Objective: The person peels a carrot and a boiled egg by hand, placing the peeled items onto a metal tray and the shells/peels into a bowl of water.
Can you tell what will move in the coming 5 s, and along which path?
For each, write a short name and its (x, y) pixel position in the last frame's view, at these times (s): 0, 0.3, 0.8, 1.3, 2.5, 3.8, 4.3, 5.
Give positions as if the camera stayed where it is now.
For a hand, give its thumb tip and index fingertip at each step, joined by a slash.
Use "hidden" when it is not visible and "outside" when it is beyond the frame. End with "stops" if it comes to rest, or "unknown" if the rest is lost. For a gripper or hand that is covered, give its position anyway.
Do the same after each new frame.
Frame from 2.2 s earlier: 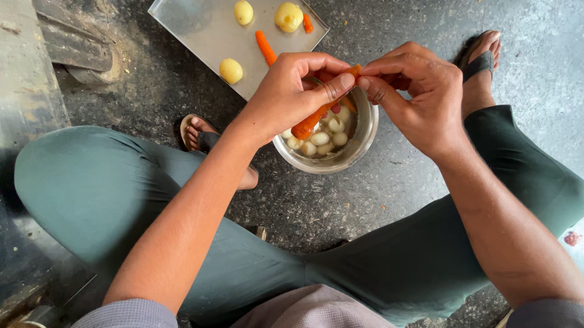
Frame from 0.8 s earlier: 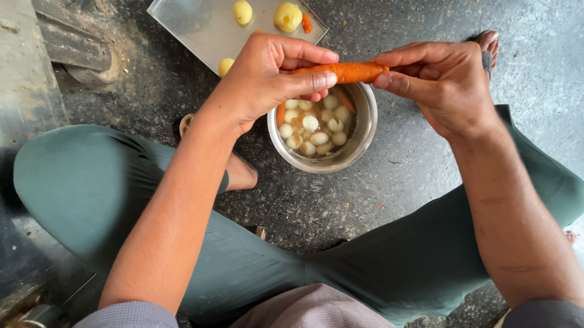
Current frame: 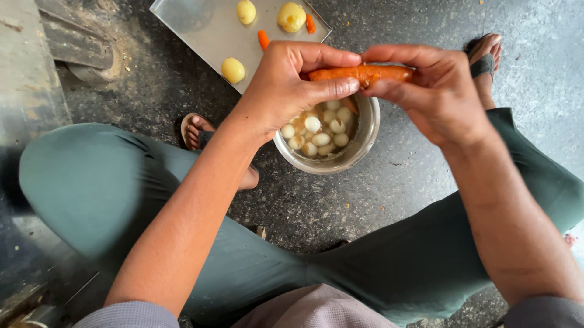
large orange carrot: (361, 74) (359, 66) (364, 75) (364, 65) (373, 65) (368, 81) (363, 68) (366, 67)
left hand: (351, 86)/(356, 62) (347, 74)/(351, 47) (341, 78)/(346, 54) (338, 72)/(344, 47) (338, 66)/(344, 50) (344, 91)/(350, 70) (335, 79)/(345, 50) (342, 81)/(349, 50)
right hand: (382, 87)/(374, 56) (404, 74)/(402, 60) (384, 85)/(382, 71) (402, 56)/(386, 40) (421, 42)/(402, 46) (382, 88)/(386, 79) (408, 67)/(408, 62) (409, 67)/(414, 63)

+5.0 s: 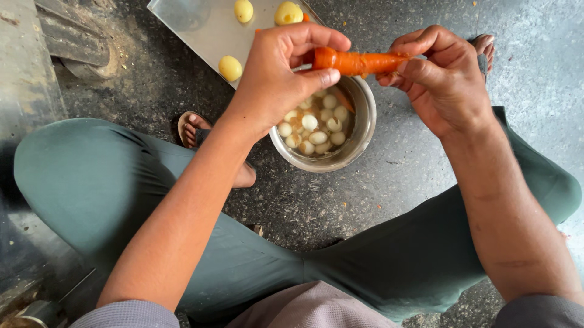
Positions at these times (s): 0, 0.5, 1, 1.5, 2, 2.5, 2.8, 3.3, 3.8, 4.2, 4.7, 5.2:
large orange carrot: (363, 63) (372, 72) (372, 75) (374, 74) (363, 61) (369, 63) (373, 75) (375, 67) (374, 68) (377, 70) (377, 61) (365, 83)
left hand: (339, 77)/(347, 45) (344, 78)/(347, 56) (347, 84)/(357, 60) (347, 87)/(363, 68) (340, 63)/(344, 44) (345, 73)/(349, 48) (352, 79)/(356, 62) (350, 73)/(354, 60) (349, 76)/(354, 57) (354, 81)/(359, 61) (359, 92)/(348, 74) (355, 58)/(342, 66)
right hand: (407, 63)/(411, 59) (383, 76)/(390, 69) (387, 80)/(392, 71) (390, 76)/(394, 73) (400, 69)/(404, 66) (398, 68)/(405, 67) (385, 82)/(393, 74) (395, 74)/(414, 61) (397, 71)/(414, 61) (387, 78)/(401, 57) (399, 72)/(421, 14) (382, 73)/(390, 45)

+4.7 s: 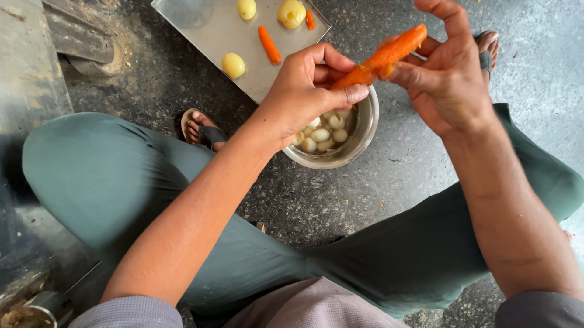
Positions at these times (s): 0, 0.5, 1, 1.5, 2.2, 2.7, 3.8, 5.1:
large orange carrot: (380, 60) (368, 82) (336, 73) (325, 86) (321, 71) (323, 62) (327, 59) (347, 60)
left hand: (362, 91)/(351, 73) (358, 57)/(345, 66) (319, 29)/(328, 50) (320, 36)/(339, 45) (313, 27)/(339, 34) (303, 30)/(338, 35) (313, 29)/(341, 41) (355, 31)/(378, 38)
right hand: (402, 72)/(424, 13) (385, 73)/(393, 44) (346, 120)/(344, 66) (331, 127)/(328, 79) (331, 116)/(333, 93) (331, 114)/(341, 64) (331, 116)/(344, 94) (331, 119)/(349, 83)

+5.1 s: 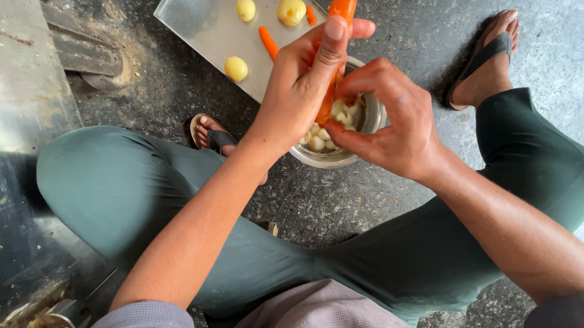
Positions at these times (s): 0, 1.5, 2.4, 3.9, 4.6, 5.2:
large orange carrot: (335, 62) (337, 46) (332, 52) stops
left hand: (335, 34)/(368, 36) (317, 23)/(351, 15) (315, 27)/(344, 11) (311, 23)/(356, 16) (314, 25)/(355, 24) (304, 23)/(348, 25)
right hand: (326, 122)/(339, 86) (329, 110)/(342, 89) (335, 110)/(341, 90) (338, 118)/(347, 103) (337, 113)/(347, 96) (346, 117)/(355, 80)

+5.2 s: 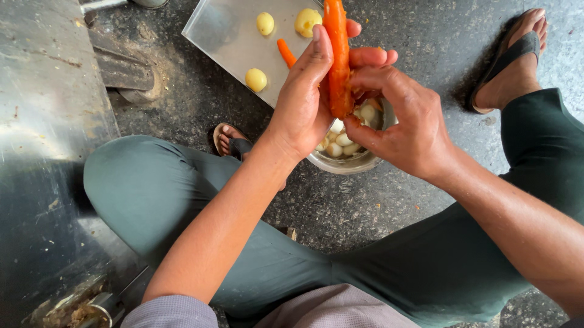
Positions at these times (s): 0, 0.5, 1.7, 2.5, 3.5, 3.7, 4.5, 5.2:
large orange carrot: (339, 58) (337, 58) (329, 62) (321, 66) (322, 58) (323, 60) (322, 69) (318, 74)
left hand: (311, 37)/(353, 36) (315, 37)/(353, 36) (316, 43)/(336, 35) (327, 46)/(311, 47) (319, 53)/(306, 19) (333, 61)/(315, 20) (334, 60)/(308, 37) (331, 60)/(306, 46)
right hand: (354, 122)/(361, 87) (349, 117)/(354, 91) (346, 119)/(345, 91) (347, 115)/(342, 97) (356, 104)/(355, 77) (355, 111)/(350, 92) stops

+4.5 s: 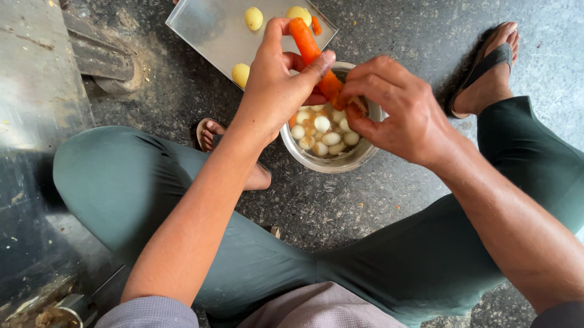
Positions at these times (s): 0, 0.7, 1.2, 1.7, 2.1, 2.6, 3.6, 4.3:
large orange carrot: (318, 63) (313, 69) (317, 73) (317, 73) (315, 76) (314, 76) (308, 68) (308, 81)
left hand: (330, 55)/(304, 30) (327, 55)/(301, 39) (329, 61)/(313, 31) (330, 55)/(305, 46) (325, 60)/(307, 53) (323, 57)/(305, 51) (316, 47)/(297, 32) (319, 54)/(294, 47)
right hand: (350, 111)/(347, 93) (348, 111)/(348, 92) (347, 112)/(350, 88) (354, 107)/(361, 93) (350, 116)/(349, 85) (344, 122)/(352, 98) (338, 113)/(349, 71) (348, 116)/(338, 105)

